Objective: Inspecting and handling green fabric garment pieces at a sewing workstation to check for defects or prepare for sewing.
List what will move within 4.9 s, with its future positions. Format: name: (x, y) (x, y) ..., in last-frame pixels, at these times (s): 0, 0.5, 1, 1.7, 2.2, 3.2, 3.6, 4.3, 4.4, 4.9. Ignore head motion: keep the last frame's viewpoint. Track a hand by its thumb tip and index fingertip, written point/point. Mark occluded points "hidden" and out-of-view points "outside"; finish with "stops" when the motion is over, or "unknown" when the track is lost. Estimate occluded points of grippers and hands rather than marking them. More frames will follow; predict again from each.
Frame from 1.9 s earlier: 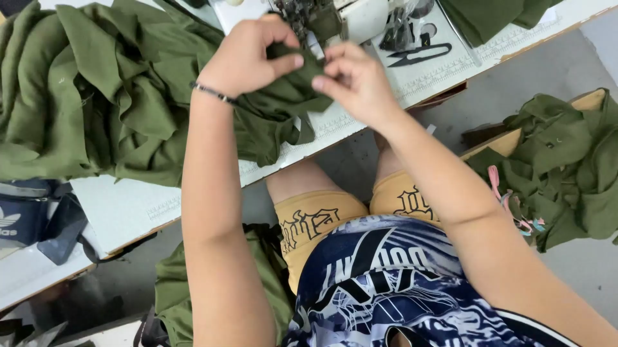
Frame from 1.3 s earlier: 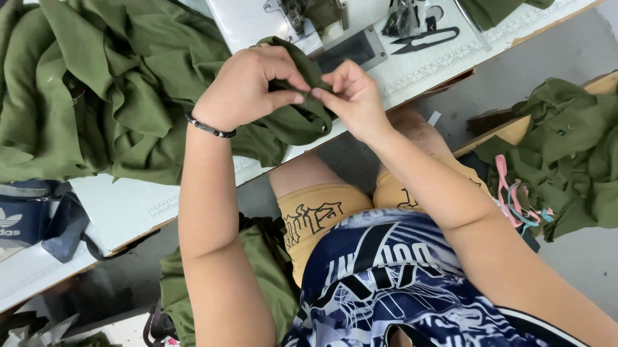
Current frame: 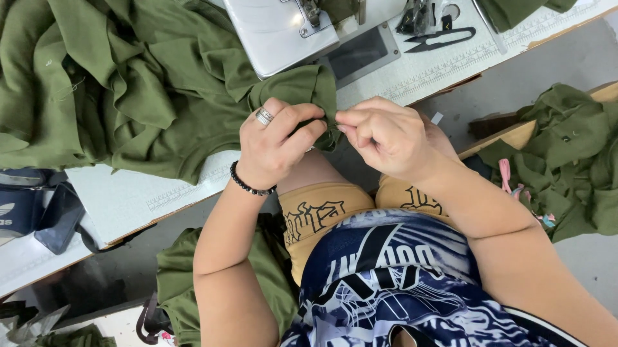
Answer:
olive green shirt: (217, 96) (205, 97) (197, 103) (192, 106) (198, 78) (224, 85) (232, 83) (231, 83) (231, 83) (217, 89)
left hand: (307, 138)/(320, 129) (325, 125)/(308, 129) (326, 127)/(314, 118) (309, 106)/(289, 107) (284, 8)/(276, 11) (327, 95)/(311, 105) (324, 99)/(326, 113) (336, 135)/(339, 136) (340, 139)/(345, 136) (310, 43)/(299, 18)
right hand: (343, 121)/(366, 146) (341, 124)/(365, 145) (355, 118)/(341, 120) (352, 101)/(333, 104) (325, 37)/(346, 32) (331, 79)/(331, 65) (329, 64)/(328, 71) (329, 77)/(329, 62) (332, 74)/(323, 62) (329, 62)/(349, 68)

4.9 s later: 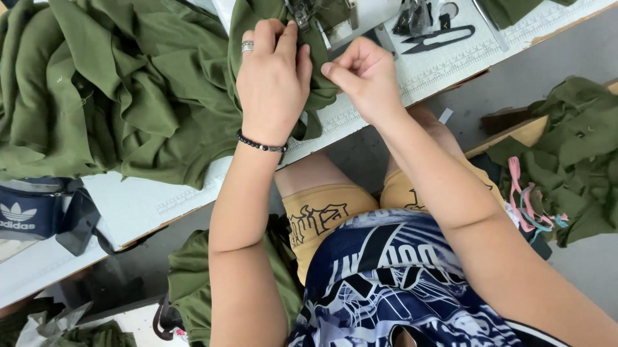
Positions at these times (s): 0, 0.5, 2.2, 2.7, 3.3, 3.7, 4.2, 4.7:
olive green shirt: (214, 96) (209, 101) (190, 117) (187, 112) (205, 100) (208, 94) (209, 96) (211, 88)
right hand: (324, 66)/(343, 71) (329, 63)/(325, 55) (309, 79)/(308, 69) (296, 88)/(304, 81) (306, 110)/(320, 116) (312, 112)/(315, 104) (317, 114)/(327, 115) (322, 94)/(335, 103)

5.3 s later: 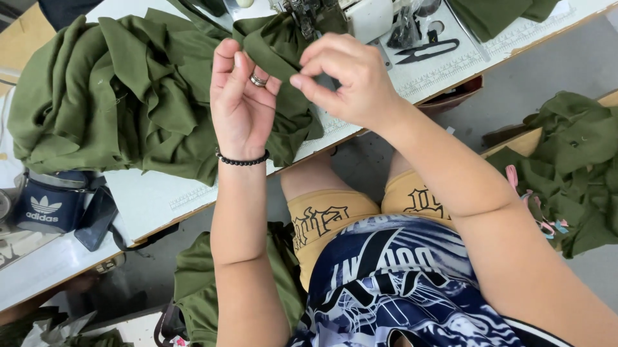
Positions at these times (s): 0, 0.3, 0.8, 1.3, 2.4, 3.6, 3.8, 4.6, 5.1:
olive green shirt: (201, 96) (202, 96) (267, 98) (198, 94) (218, 98) (180, 93) (176, 94) (215, 101) (219, 87)
left hand: (242, 57)/(237, 49) (252, 53)/(243, 46) (210, 44)/(198, 31) (245, 56)/(226, 50) (288, 49)/(268, 50) (293, 112)/(259, 107) (280, 108)/(274, 101) (299, 161)/(254, 92) (188, 87)/(199, 60)
right hand: (292, 78)/(306, 81) (290, 75)/(301, 74) (285, 65)/(292, 20) (272, 104)/(279, 48) (318, 107)/(330, 104) (293, 61)/(282, 50) (313, 107)/(280, 70) (325, 129)/(332, 105) (323, 131)/(335, 136)

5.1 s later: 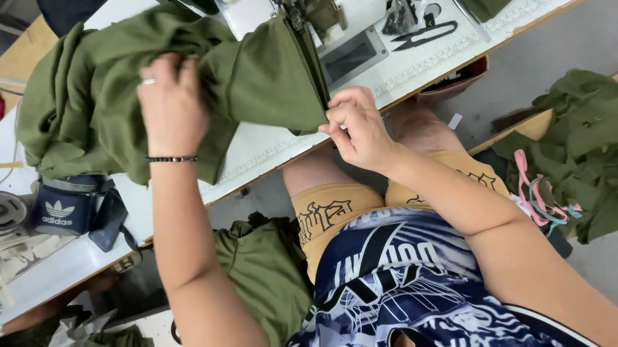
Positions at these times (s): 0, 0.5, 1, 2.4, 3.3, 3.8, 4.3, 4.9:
olive green shirt: (217, 82) (207, 83) (197, 71) (211, 89) (233, 89) (194, 79) (210, 91) (215, 106)
left hand: (187, 84)/(196, 56) (316, 95)/(318, 95) (304, 84)/(304, 82) (330, 109)/(318, 115) (267, 30)/(253, 33) (303, 93)/(302, 93) (316, 88)/(320, 96) (323, 83)/(320, 75)
right hand: (324, 122)/(336, 126) (337, 111)/(347, 107) (340, 108)/(350, 107) (336, 89)/(340, 77) (310, 52)/(304, 19) (334, 101)/(339, 80) (340, 66)/(353, 50) (322, 56)/(340, 48)

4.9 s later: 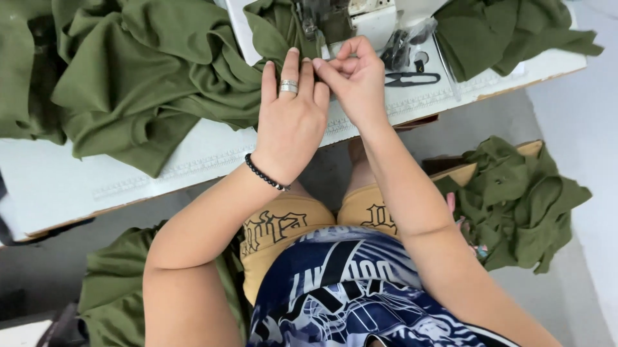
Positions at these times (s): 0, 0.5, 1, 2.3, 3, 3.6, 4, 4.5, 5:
olive green shirt: (183, 82) (174, 85) (164, 90) (166, 84) (189, 76) (200, 80) (191, 87) (185, 100) (230, 117)
black thread snips: (410, 79) (410, 79) (412, 77) hidden (397, 92) stops
left hand: (317, 90)/(315, 81) (317, 68)/(313, 66) (250, 33)/(263, 32) (277, 81)/(274, 80) (285, 118)/(288, 99) (274, 93)/(266, 97) (275, 116)/(258, 105) outside/(8, 112) (215, 125)/(184, 106)
right hand: (318, 61)/(339, 59) (352, 72)/(366, 67) (397, 82)/(405, 59) unknown

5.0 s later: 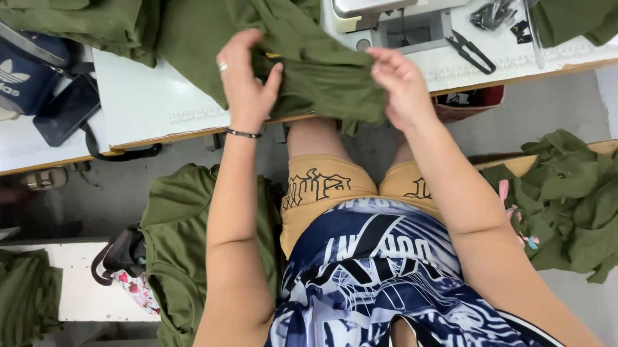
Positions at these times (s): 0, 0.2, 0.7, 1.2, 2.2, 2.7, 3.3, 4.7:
olive green shirt: (299, 63) (315, 56) (276, 7) (288, 68) (305, 214) (326, 144) (218, 155) (349, 76)
left hand: (284, 68)/(261, 44) (283, 67)/(245, 18) outside (330, 40)/(340, 30) (240, 189)/(206, 208) (243, 168)/(226, 148) (82, 185)/(81, 179) outside
right hand: (374, 69)/(369, 50) (354, 55)/(385, 13) unknown

